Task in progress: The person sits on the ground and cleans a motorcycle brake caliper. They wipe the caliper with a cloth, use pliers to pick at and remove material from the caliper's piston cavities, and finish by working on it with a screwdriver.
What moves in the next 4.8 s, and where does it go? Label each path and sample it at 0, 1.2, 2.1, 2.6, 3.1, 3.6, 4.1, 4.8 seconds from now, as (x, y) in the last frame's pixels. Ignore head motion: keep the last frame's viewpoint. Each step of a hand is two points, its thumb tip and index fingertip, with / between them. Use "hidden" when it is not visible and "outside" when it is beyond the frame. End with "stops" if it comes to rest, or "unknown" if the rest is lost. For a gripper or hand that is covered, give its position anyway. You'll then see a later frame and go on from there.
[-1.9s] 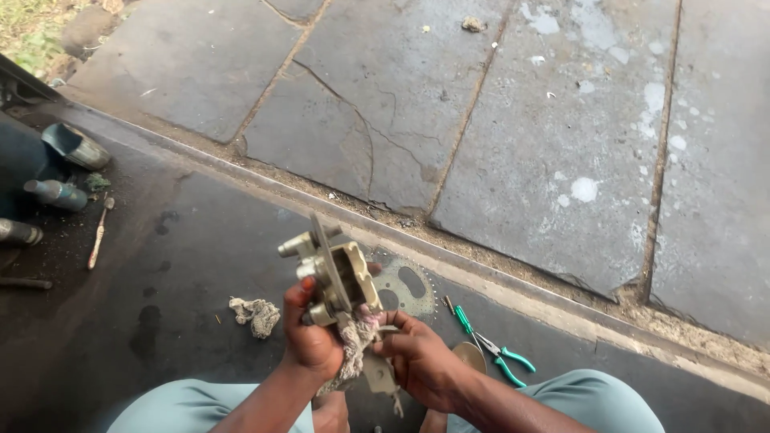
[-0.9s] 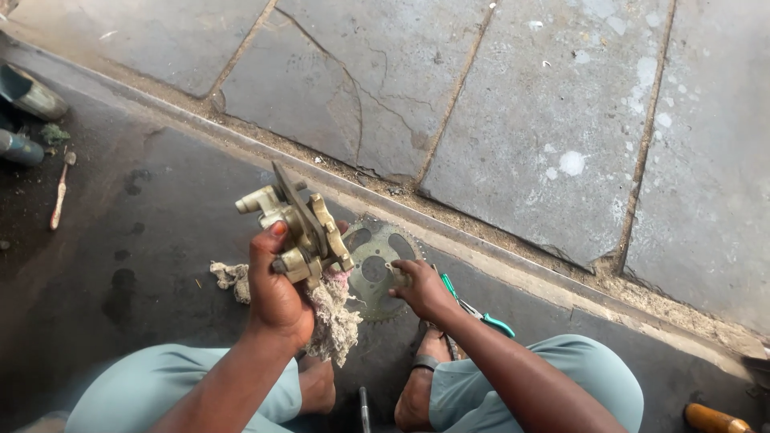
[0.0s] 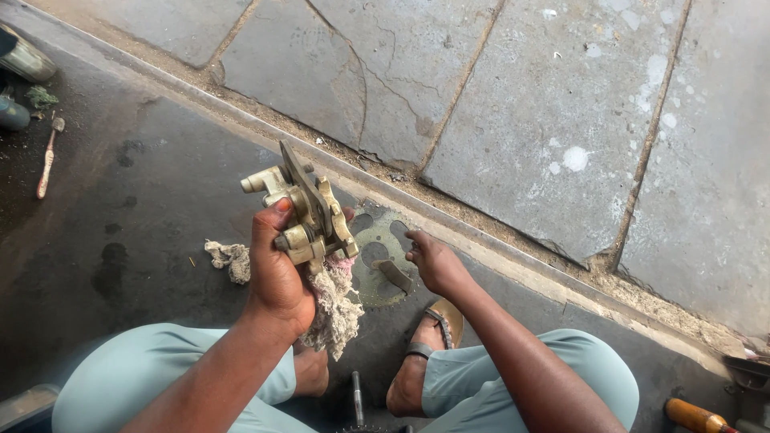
gold brake caliper body: (303, 219) (311, 223) (338, 261) (320, 256) (333, 301) (351, 299) (354, 296) (378, 289)
caliper mounting bracket with slide pins: (304, 192) (313, 196) (302, 242) (271, 227) (285, 263) (328, 284) (357, 293) (417, 287)
off-white and pink cotton rag: (332, 306) (341, 304) (491, 227) (484, 236) (464, 240) (466, 253) (496, 272) (447, 310)
left hand: (280, 206)/(322, 191) (285, 211)/(325, 197) (258, 244)/(359, 228) (230, 223)/(344, 210) (237, 247)/(374, 253) (285, 275)/(384, 261) (308, 290)/(396, 251) (399, 315)/(391, 264)
right hand: (412, 250)/(411, 233) (396, 247)/(394, 219) (498, 217)/(476, 198) (487, 236)/(476, 196) (471, 247)/(470, 199) (480, 242)/(462, 213) (498, 243)/(460, 235) (424, 282)/(408, 256)

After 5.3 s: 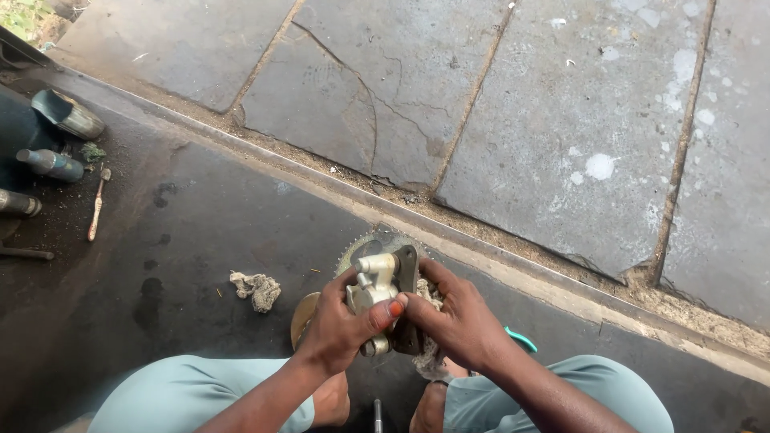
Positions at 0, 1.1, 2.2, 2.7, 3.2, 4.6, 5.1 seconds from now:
gold brake caliper body: (378, 298) (375, 319) (381, 369) (356, 335) (362, 341) (351, 328) (332, 320)
caliper mounting bracket with slide pins: (407, 301) (412, 330) (422, 376) (394, 330) (393, 332) (431, 339) (458, 314)
off-white and pink cotton rag: (428, 322) (447, 294) (444, 381) (443, 308) (414, 339) (447, 344) (469, 324)
left hand: (392, 308)/(394, 285) (390, 342)/(397, 279) (399, 384)/(412, 333) (350, 295)/(388, 295) (348, 277)/(399, 289) (335, 281)/(380, 289) (286, 252)/(369, 274)
right hand: (403, 297)/(411, 267) (425, 323)/(413, 250) (416, 385)/(418, 350) (426, 356)/(412, 271) (403, 416)/(410, 250) (417, 400)/(431, 262) (431, 386)/(465, 240)

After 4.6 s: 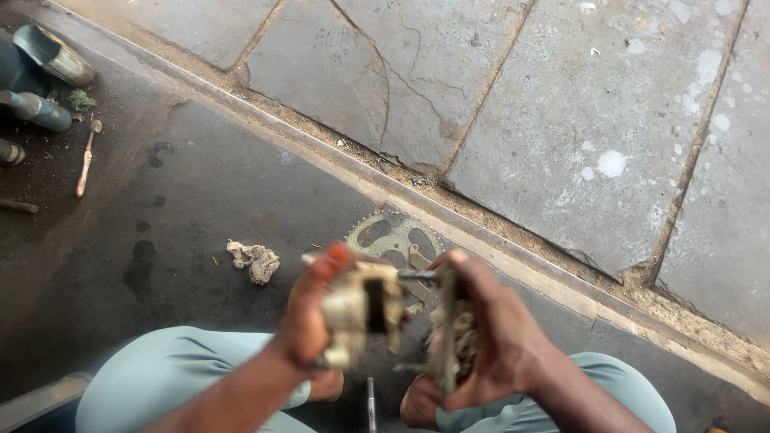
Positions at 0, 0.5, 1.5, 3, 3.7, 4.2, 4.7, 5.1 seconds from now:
gold brake caliper body: (359, 310) (342, 302) (365, 307) (367, 320) (365, 336) (369, 344) (375, 319) (381, 339)
caliper mounting bracket with slide pins: (446, 330) (476, 310) (428, 336) (412, 340) (414, 350) (403, 352) (399, 316) (410, 339)
off-white and pink cotton rag: (463, 337) (491, 319) (448, 343) (431, 351) (436, 363) (424, 373) (417, 332) (427, 355)
left hand: (346, 260)/(389, 271) (296, 225)/(385, 256) (348, 253)/(398, 267) (348, 266)/(403, 286) (336, 293)/(405, 300) (362, 295)/(420, 310) (361, 260)/(413, 284) (392, 291)/(421, 297)
right hand: (424, 389)/(455, 250) (442, 378)/(497, 229) (401, 390)/(454, 265) (387, 402)/(435, 264) (389, 413)/(434, 271) (391, 416)/(419, 280) (393, 411)/(418, 237) (391, 416)/(414, 256)

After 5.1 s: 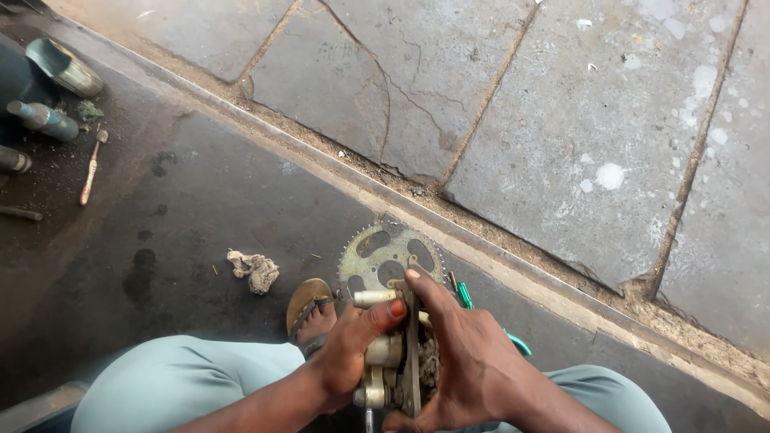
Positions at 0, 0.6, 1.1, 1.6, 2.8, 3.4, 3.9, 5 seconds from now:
gold brake caliper body: (383, 349) (386, 349) (383, 349) (352, 310) (324, 279) (327, 294) (322, 333) (343, 311)
caliper mounting bracket with slide pins: (411, 349) (422, 358) (429, 359) (472, 341) (432, 270) stops
off-white and pink cotton rag: (428, 366) (441, 365) (447, 368) (489, 350) hidden (455, 283) (470, 287) (393, 413)
left hand: (394, 301)/(423, 308) (399, 314)/(427, 313) (393, 316)/(418, 303) (346, 274)/(396, 283) (282, 218)/(343, 229) (271, 235)/(353, 234) (229, 253)/(371, 269) (287, 304)/(359, 258)
right hand: (392, 426)/(416, 267) (401, 422)/(430, 278) (407, 418)/(439, 282) (435, 398)/(465, 266) (423, 311)/(432, 233) (440, 250)/(448, 220) (485, 258)/(471, 216) (368, 348)/(361, 337)

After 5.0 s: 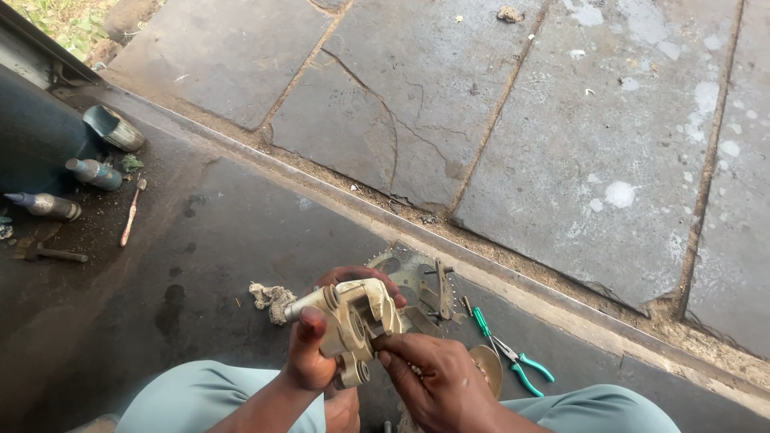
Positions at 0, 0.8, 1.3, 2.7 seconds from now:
gold brake caliper body: (359, 322) (394, 319) (413, 303) (373, 307)
off-white and pink cotton rag: (409, 419) (449, 367) (478, 353) (499, 328)
left hand: (311, 314)/(370, 278) (336, 285)/(369, 263) (330, 265)/(388, 267) (331, 265)/(412, 285)
right hand: (383, 359)/(377, 351) (405, 341)/(416, 319) (456, 278)/(432, 293) (499, 276)/(486, 260)

